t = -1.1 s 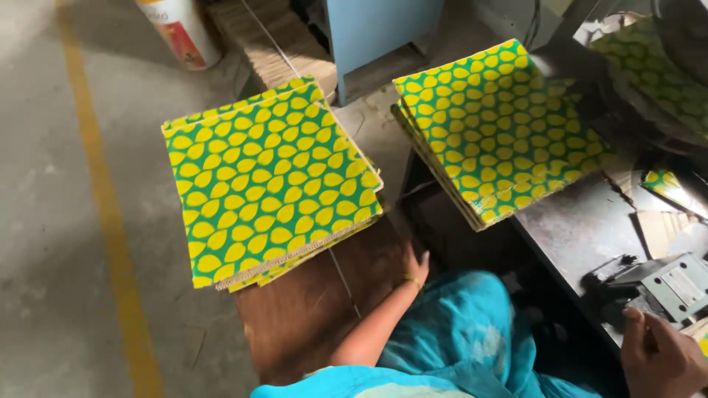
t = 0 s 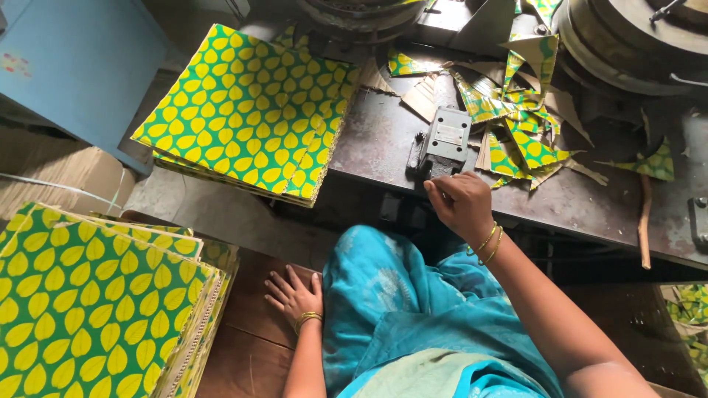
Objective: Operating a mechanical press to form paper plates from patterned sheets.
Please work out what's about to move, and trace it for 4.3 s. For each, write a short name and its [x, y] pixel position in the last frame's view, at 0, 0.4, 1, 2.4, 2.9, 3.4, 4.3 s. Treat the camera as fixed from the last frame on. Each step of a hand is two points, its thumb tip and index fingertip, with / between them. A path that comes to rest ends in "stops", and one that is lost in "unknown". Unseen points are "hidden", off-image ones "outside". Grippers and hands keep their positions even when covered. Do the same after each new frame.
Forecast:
black press control lever: [439, 180] [438, 182] [435, 184] [416, 189] stops
left hand: [315, 274]/[286, 265] [315, 277]/[286, 267] [315, 279]/[287, 269] [289, 284]/[263, 275] [284, 284]/[250, 271] [284, 293]/[251, 275] [294, 298]/[252, 276]

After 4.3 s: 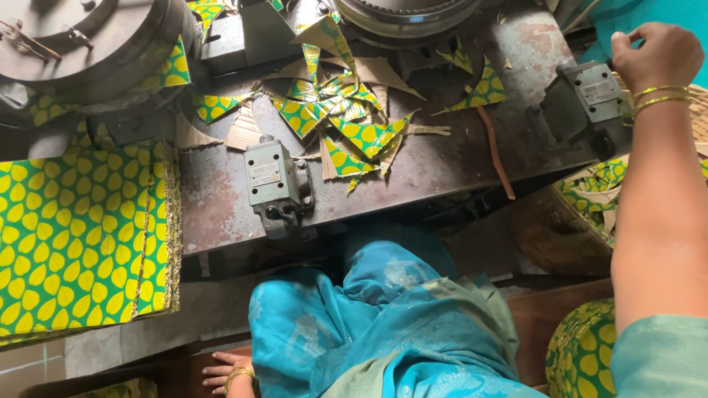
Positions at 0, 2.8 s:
left hand: [262, 346]/[208, 354] [235, 344]/[217, 336]

